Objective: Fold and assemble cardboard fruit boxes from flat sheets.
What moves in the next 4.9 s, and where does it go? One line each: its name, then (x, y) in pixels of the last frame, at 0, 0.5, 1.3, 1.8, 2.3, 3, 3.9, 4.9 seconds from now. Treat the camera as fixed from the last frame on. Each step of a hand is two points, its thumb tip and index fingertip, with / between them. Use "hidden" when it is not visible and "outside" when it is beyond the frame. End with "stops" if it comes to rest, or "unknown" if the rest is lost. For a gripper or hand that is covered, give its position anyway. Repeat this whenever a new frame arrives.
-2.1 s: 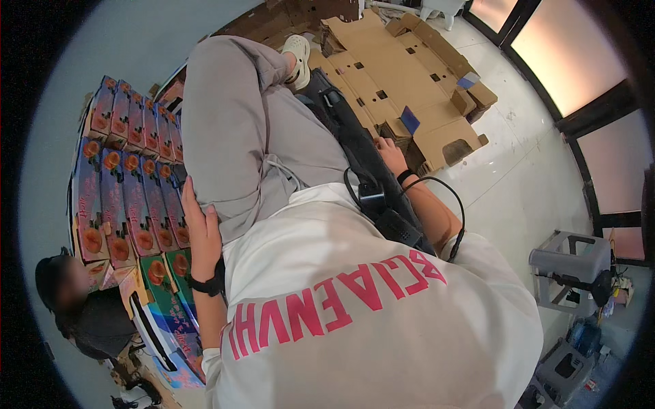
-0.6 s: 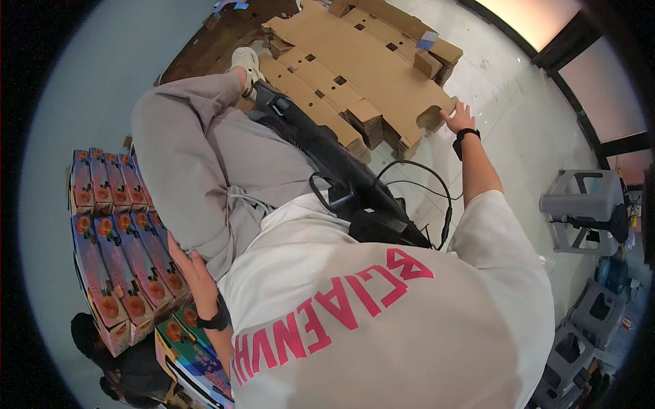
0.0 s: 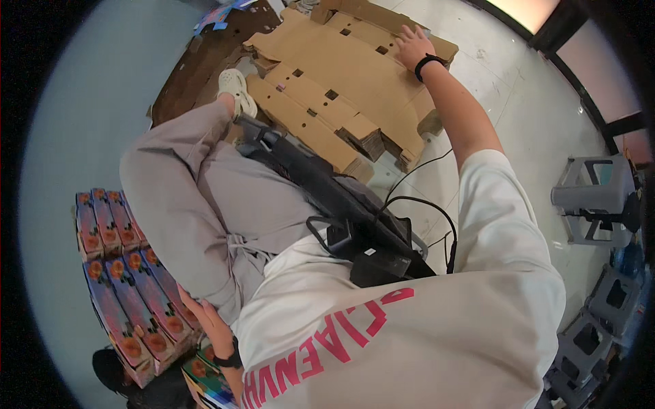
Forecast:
colorful peach cardboard box: (116, 319) (116, 319) (116, 319) (116, 319) (119, 330) (142, 276) (191, 253) (190, 249)
left hand: (204, 300)/(181, 283) (197, 303)/(176, 289) (189, 306)/(168, 298) (210, 302)/(184, 283) (117, 332)/(107, 346) (205, 341)/(162, 332) (230, 323)/(185, 305) (226, 319)/(185, 306)
right hand: (403, 51)/(399, 40) (434, 60)/(441, 50) (404, 92)/(403, 78) (424, 78)/(423, 71) (391, 132)/(389, 110) (319, 102)/(308, 91) (284, 278)/(233, 251) (285, 262)/(243, 242)

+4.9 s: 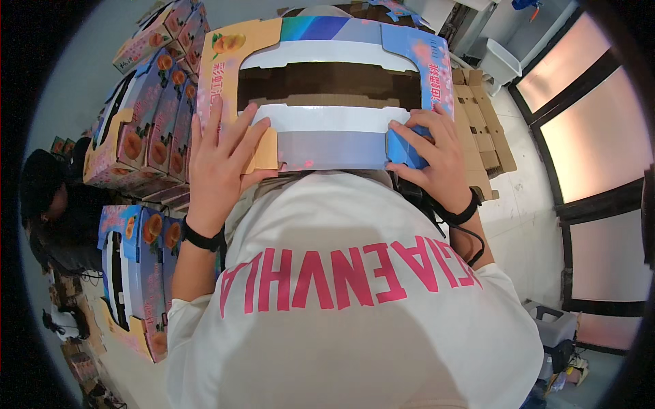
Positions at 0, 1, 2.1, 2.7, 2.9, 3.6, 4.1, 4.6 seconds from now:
left hand: (270, 172)/(265, 120) (276, 173)/(264, 118) (273, 180)/(253, 118) (237, 85)/(247, 29) (253, 60)/(265, 9) (246, 63)/(247, 22) (229, 45)/(222, 9) (236, 75)/(229, 20)
right hand: (392, 166)/(395, 126) (393, 164)/(395, 126) (388, 165)/(392, 128) (424, 133)/(450, 90) (424, 136)/(448, 90) (425, 138)/(448, 92) (424, 136)/(444, 95) (426, 119)/(448, 60)

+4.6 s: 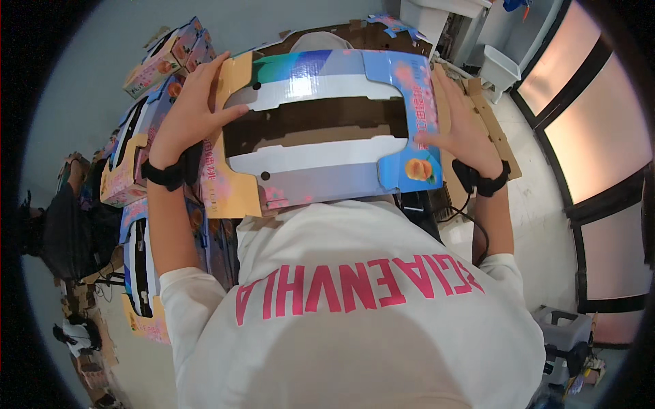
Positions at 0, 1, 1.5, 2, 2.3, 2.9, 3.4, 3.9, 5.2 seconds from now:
colorful peach cardboard box: (319, 129) (322, 131) (323, 131) (323, 128) (320, 135) (327, 137) (344, 120) (454, 136) (450, 135)
left hand: (239, 106)/(228, 54) (250, 101)/(244, 50) (248, 101)/(245, 50) (218, 133)/(194, 83) (157, 163)/(165, 156) (158, 160)/(155, 150) (155, 154)/(162, 143) (200, 144)/(210, 142) (234, 152)/(240, 148)
right hand: (417, 135)/(434, 74) (381, 98)/(383, 65) (403, 90)/(408, 58) (427, 127)/(445, 89) (469, 145)/(469, 151) (455, 148)/(462, 140) (478, 142)/(472, 139) (473, 172)/(476, 175) (438, 185)/(444, 168)

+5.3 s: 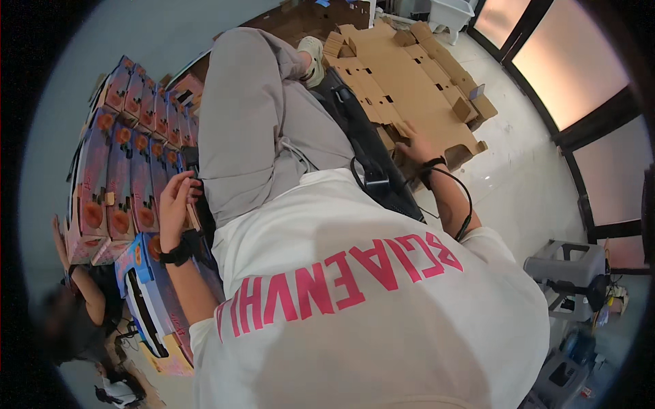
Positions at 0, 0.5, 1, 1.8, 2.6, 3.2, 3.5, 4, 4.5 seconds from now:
left hand: (189, 178)/(194, 172) (193, 180)/(197, 173) (195, 181)/(200, 174) (198, 180)/(204, 176) (198, 180)/(203, 175) (196, 186)/(201, 179) (194, 181)/(198, 176) (193, 180)/(197, 175) (203, 178)/(204, 171)
right hand: (403, 144)/(402, 125) (385, 146)/(383, 121) (363, 144)/(362, 128) (366, 146)/(364, 133) (375, 144)/(385, 136) (410, 133)/(415, 131) (428, 155)/(450, 141) (422, 158)/(443, 138) (423, 159)/(445, 138)

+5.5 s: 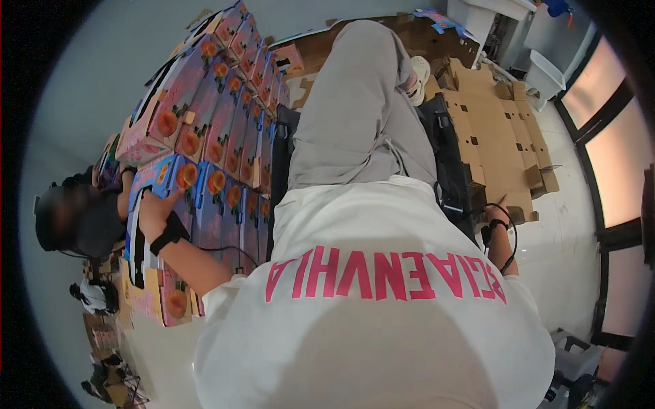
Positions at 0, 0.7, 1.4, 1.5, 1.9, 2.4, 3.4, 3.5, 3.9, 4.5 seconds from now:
colorful peach cardboard box: (164, 235) (279, 92) (360, 107) (360, 101) (372, 113) (379, 114) (378, 112) (379, 113) (379, 113) (368, 80)
left hand: (175, 192)/(145, 197) (311, 208)/(259, 115) (289, 191)/(273, 120) (294, 184)/(278, 121) (316, 184)/(297, 124) (320, 182)/(307, 135) (328, 186)/(308, 137) (328, 186)/(309, 137) (328, 186)/(307, 136) (261, 104)/(238, 87)
right hand: (486, 208)/(509, 194) (482, 207)/(508, 196) (483, 206)/(506, 196) (485, 203)/(505, 191) (483, 164)/(487, 135) (424, 188)/(434, 147) (431, 189)/(442, 143) (429, 189)/(439, 145) (436, 188)/(451, 144) (472, 116)/(477, 100)

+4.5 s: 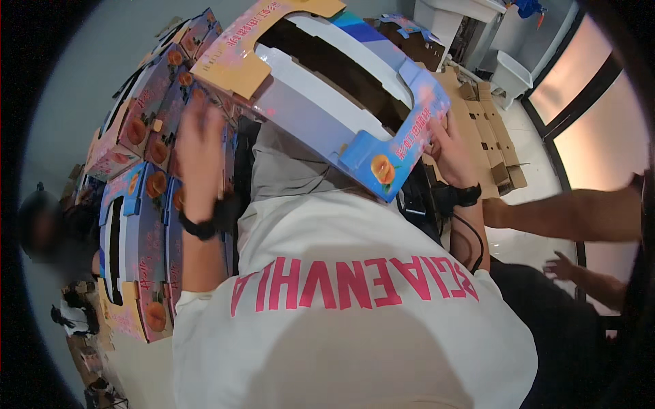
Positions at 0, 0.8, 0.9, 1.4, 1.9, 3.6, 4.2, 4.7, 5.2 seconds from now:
colorful peach cardboard box: (327, 87) (360, 80) (362, 83) (356, 81) (357, 83) (342, 75) (346, 58) (307, 94) (313, 103)
left hand: (220, 115)/(199, 99) (256, 142)/(238, 102) (274, 154)/(251, 111) (259, 147)/(236, 106) (265, 172)/(236, 115) (254, 75)/(196, 19) (239, 120)/(245, 101) (213, 113)/(231, 95) (203, 115)/(234, 101)
right hand: (434, 119)/(439, 102) (430, 113)/(424, 98) (434, 113)/(425, 99) (410, 138)/(409, 104) (407, 152)/(415, 106) (426, 61)/(428, 39) (410, 61)/(402, 54) (361, 137)/(350, 123) (468, 94)/(430, 85)

